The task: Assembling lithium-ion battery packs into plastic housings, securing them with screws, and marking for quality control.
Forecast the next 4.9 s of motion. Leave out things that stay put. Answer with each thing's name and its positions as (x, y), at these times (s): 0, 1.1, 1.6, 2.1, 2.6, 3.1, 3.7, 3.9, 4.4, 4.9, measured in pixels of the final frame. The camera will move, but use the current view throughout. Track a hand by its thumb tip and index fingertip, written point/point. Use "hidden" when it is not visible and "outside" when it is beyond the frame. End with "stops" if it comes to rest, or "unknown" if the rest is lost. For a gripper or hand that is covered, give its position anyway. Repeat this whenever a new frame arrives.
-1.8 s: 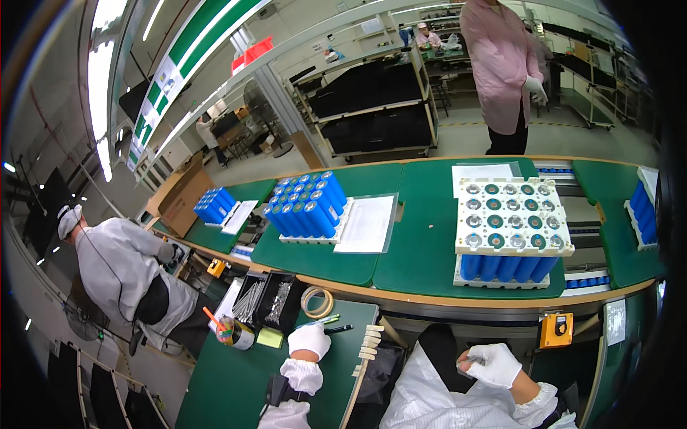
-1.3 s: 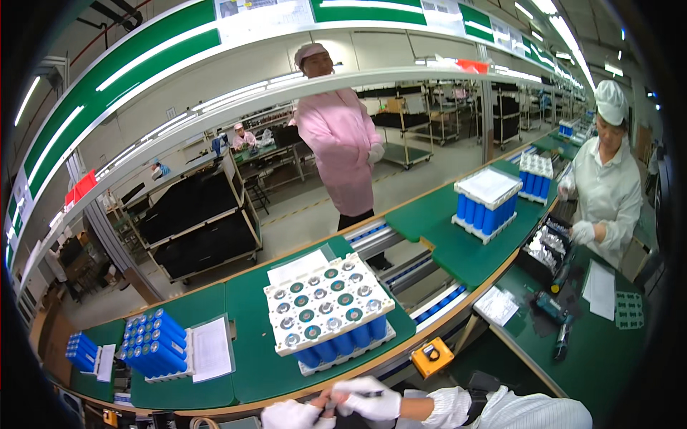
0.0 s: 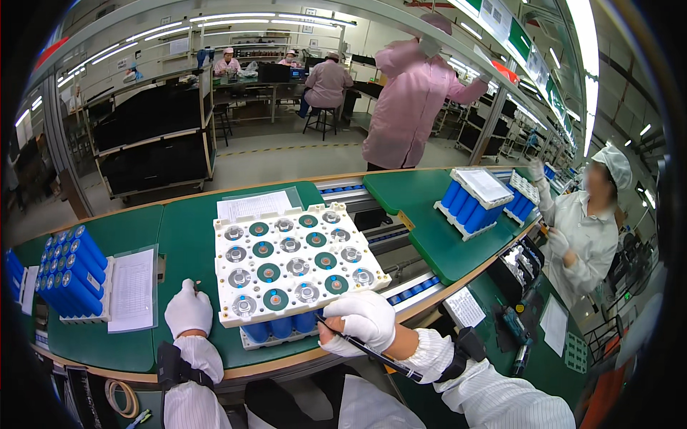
black pen: (368, 349) (362, 352) (451, 337) (423, 290) hidden hidden hidden hidden hidden hidden
blue battery pack with white top holder: (295, 275) (295, 275) (295, 275) (295, 275) (295, 275) (295, 275) (295, 275) (295, 275) (295, 275) (311, 268)
green conveyor pallet: (247, 287) (247, 287) (247, 287) (247, 287) (247, 287) (247, 287) (247, 287) (247, 287) (247, 287) (260, 265)
left hand: (195, 294)/(192, 291) (195, 293)/(191, 292) (195, 295)/(192, 295) (215, 347)/(219, 344) (285, 428)/outside outside outside outside (234, 365)/(216, 360) (261, 344)/(238, 337)
right hand: (321, 326)/(327, 321) (316, 322)/(325, 322) (389, 302)/(388, 293) (364, 266)/(368, 242) (278, 416)/(261, 406) (392, 305)/(391, 293) (392, 322)/(394, 318) (398, 354)/(397, 344) (391, 347)/(394, 335) (345, 326)/(346, 327)

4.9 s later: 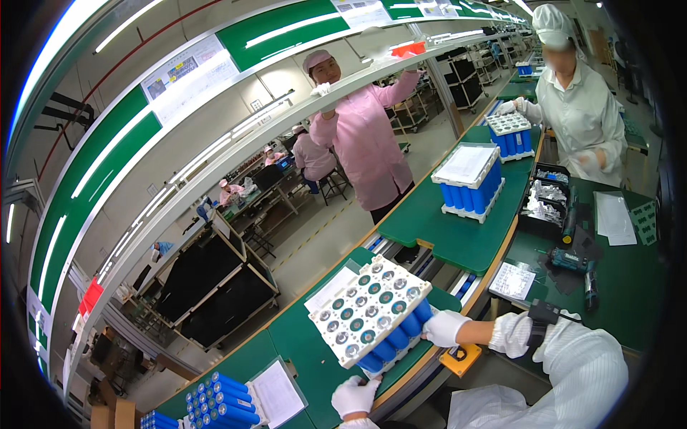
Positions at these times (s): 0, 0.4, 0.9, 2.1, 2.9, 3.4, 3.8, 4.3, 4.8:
blue battery pack with white top holder: (372, 316) (385, 267) stops
green conveyor pallet: (349, 330) (377, 317) (385, 311) stops
left hand: (377, 377)/(361, 381) (383, 352)/(378, 358) (390, 362)/(386, 368) outside outside outside (397, 366)/(397, 355) (373, 361)/(370, 359) (369, 363)/(367, 360)
right hand: (423, 335)/(426, 334) (422, 305)/(424, 303) (419, 318)/(425, 316) (413, 308)/(422, 307) (423, 304)/(432, 302) (424, 303)/(432, 301) (422, 306)/(430, 304) (429, 303)/(438, 301) (429, 302)/(438, 301)

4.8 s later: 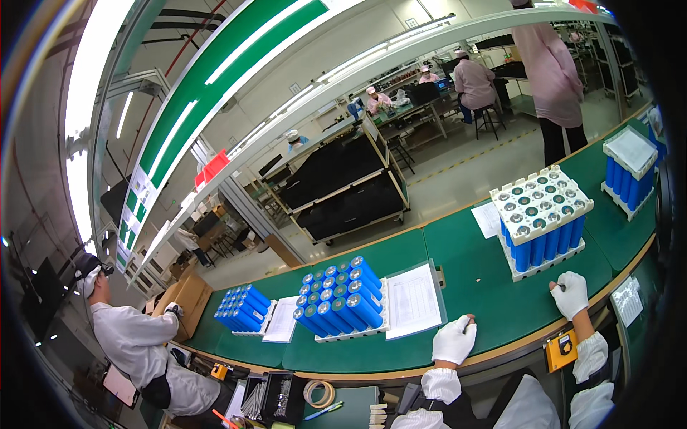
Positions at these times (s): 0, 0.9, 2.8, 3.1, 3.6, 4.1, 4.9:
paper form in clear plastic sleeve: (414, 300) (414, 300) (414, 300) (414, 300) (414, 300) (441, 296) (466, 304)
left hand: (472, 321)/(471, 317) (473, 321)/(472, 317) (472, 321)/(472, 317) (472, 321)/(472, 319) (465, 331)/(466, 326) (439, 349)/(437, 329) (452, 356)/(455, 336)

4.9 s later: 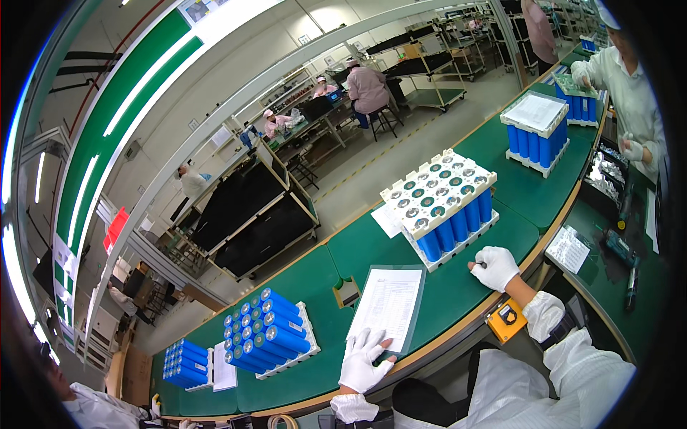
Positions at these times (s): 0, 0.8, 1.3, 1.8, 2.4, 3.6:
paper form in clear plastic sleeve: (388, 309) (366, 317) (411, 320) (400, 352) (408, 377) (418, 383)
left hand: (394, 359)/(390, 340) (422, 350)/(382, 345) (414, 368)/(400, 342) (381, 379)/(368, 365) (364, 410)/(363, 400) (347, 405)/(354, 397)
right hand: (471, 266)/(482, 268) (473, 265)/(483, 267) (470, 264)/(478, 266) (458, 327)/(454, 336) (446, 374)/(439, 364) (459, 366)/(455, 355)

